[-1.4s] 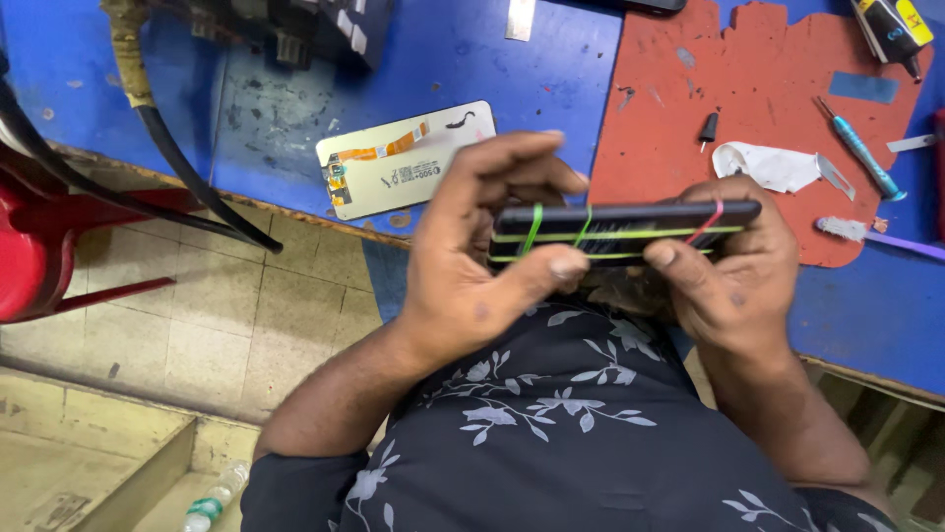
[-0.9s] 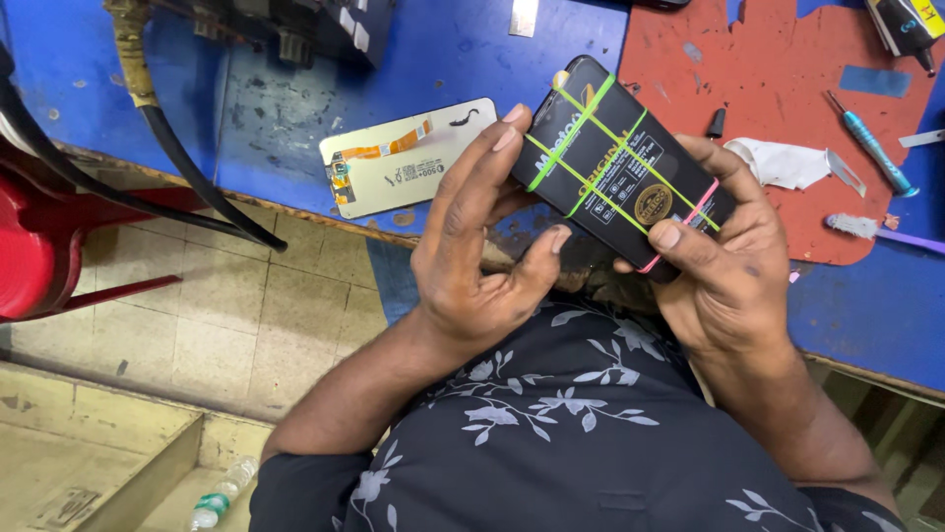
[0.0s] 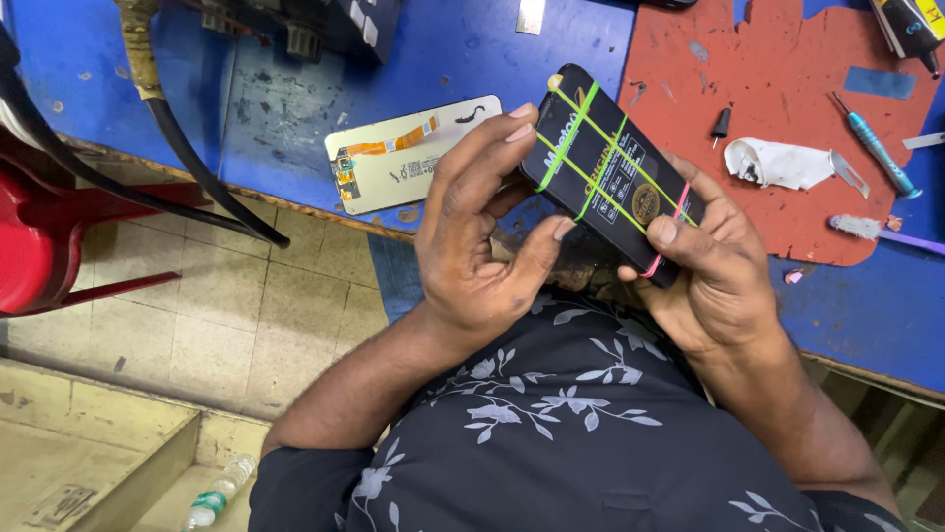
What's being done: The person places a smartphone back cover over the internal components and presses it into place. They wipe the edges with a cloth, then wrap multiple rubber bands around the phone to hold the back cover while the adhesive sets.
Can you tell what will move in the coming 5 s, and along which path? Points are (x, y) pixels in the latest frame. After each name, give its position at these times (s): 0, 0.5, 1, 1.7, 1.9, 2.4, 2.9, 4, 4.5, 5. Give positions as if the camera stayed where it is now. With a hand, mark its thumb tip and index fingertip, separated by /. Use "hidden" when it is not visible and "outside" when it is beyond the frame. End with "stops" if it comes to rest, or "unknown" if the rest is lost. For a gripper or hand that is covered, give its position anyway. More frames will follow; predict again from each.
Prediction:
smartphone wrapped in rubber bands: (613, 173) (593, 210) (587, 213) (573, 178) (553, 169) (535, 177) (545, 181) (508, 192) (504, 191) (536, 192)
black phone case: (667, 3) (667, 3) (667, 3) (667, 3) (667, 3) (667, 3) (667, 3) outside (725, 36) (742, 159)
left hand: (564, 216)/(519, 128) (553, 211)/(544, 191) (571, 219)/(556, 206) (472, 164)/(604, 111) (445, 121)/(594, 89) (431, 117)/(592, 116) (451, 121)/(590, 111) (406, 135)/(565, 109) (405, 135)/(569, 113) (440, 130)/(584, 115)
right hand: (659, 219)/(643, 158) (615, 262)/(689, 162) (575, 251)/(635, 166) (553, 291)/(694, 119) (578, 284)/(689, 135) (637, 253)/(711, 170) (636, 249)/(691, 180) outside (775, 64)/(807, 29) (755, 176)/(780, 147)

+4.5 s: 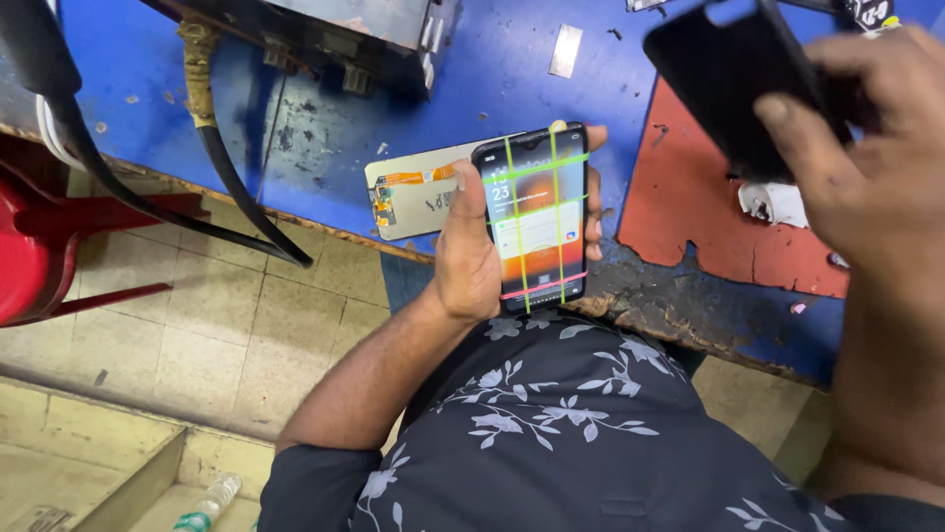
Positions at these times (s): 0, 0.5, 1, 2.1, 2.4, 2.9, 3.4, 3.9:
smartphone wrapped in rubber bands: (534, 217) (563, 219) (566, 225) (579, 237) (578, 237) (577, 231) (580, 237) (579, 239)
black phone case: (741, 89) (752, 194) (693, 204) (682, 175) stops
left hand: (448, 164)/(593, 148) (480, 161)/(608, 151) (476, 158)/(609, 147) (507, 189)/(579, 183) (505, 190)/(571, 178) (507, 177)/(573, 165) (507, 185)/(556, 150) (506, 186)/(565, 167)
right hand: (780, 111)/(808, 83) (762, 210)/(784, 184) (711, 216)/(753, 158) (639, 247)/(651, 230) (639, 246)/(651, 231) (639, 248)/(655, 221) (636, 250)/(652, 229) (638, 251)/(649, 234)

